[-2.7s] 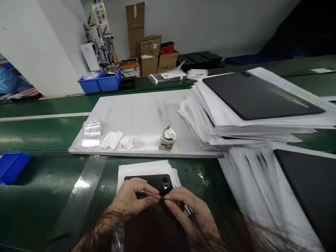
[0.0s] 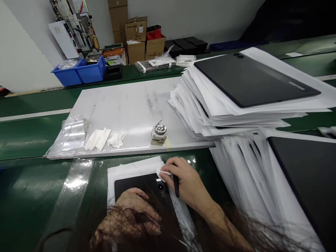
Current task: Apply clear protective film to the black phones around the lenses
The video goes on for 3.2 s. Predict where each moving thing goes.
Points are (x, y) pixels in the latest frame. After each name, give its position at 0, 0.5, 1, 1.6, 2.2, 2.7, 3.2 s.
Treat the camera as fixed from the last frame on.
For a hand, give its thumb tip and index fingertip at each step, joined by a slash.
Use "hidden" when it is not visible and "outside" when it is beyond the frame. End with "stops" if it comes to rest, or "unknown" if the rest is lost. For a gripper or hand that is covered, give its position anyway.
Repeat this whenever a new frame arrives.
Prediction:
black tweezers: (176, 183) (167, 131) (188, 217) (207, 209) (211, 212) (209, 199) (187, 185)
clear protective film sheet: hidden (142, 211) (152, 217) (155, 224) (155, 224) (155, 225) (154, 227)
small white cleaning wipe: (162, 173) (159, 126) (161, 127) stops
right hand: (159, 169)/(158, 173) (159, 122)/(156, 125) (166, 214)/(161, 205) (202, 204)/(188, 207) (179, 209)/(183, 214) (184, 191)/(192, 197) (166, 176)/(174, 183)

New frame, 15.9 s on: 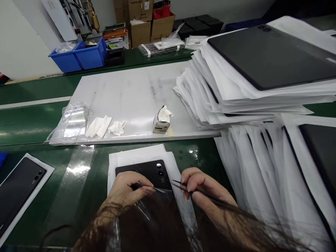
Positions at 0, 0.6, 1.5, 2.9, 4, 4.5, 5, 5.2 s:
black tweezers: (210, 196) (205, 195) (211, 201) (186, 174) (186, 174) (190, 185) (177, 176) (174, 169)
right hand: (192, 187)/(182, 191) (178, 192)/(183, 197) (180, 197)/(187, 203) (171, 165)/(177, 173) (169, 164)/(175, 172) (170, 169)/(165, 171) (157, 163)/(156, 165) (165, 157)/(154, 159)

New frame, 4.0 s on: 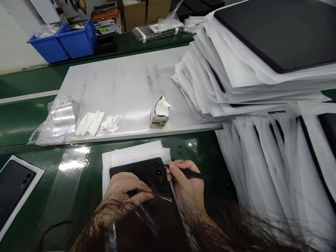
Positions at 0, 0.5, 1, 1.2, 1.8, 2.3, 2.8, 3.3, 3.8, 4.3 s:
black tweezers: (186, 172) (190, 183) (176, 173) (173, 166) (183, 205) (185, 205) (214, 206) (205, 200) (209, 205) (192, 173)
clear protective film sheet: (150, 210) (149, 210) (149, 210) (148, 211) (145, 203) (149, 207) (149, 218) (150, 218) (150, 219) (147, 222)
left hand: (153, 193)/(153, 193) (153, 194)/(152, 193) (151, 193)/(152, 193) (152, 194)/(151, 192) (149, 200)/(146, 168) (149, 192)/(148, 187) (158, 200)/(158, 196) (158, 201)/(160, 198) (159, 200)/(159, 197) (156, 200)/(159, 202)
right hand: (167, 162)/(174, 169) (168, 166)/(163, 168) (154, 159)/(153, 162) (163, 154)/(151, 156) (162, 193)/(162, 209) (163, 198)/(166, 209) (175, 198)/(180, 200) (168, 192)/(176, 199) (170, 199)/(176, 204) (170, 167)/(178, 173)

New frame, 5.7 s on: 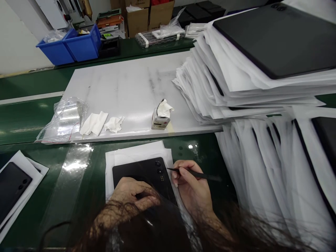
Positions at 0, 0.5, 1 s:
black tweezers: (194, 174) (190, 169) (186, 166)

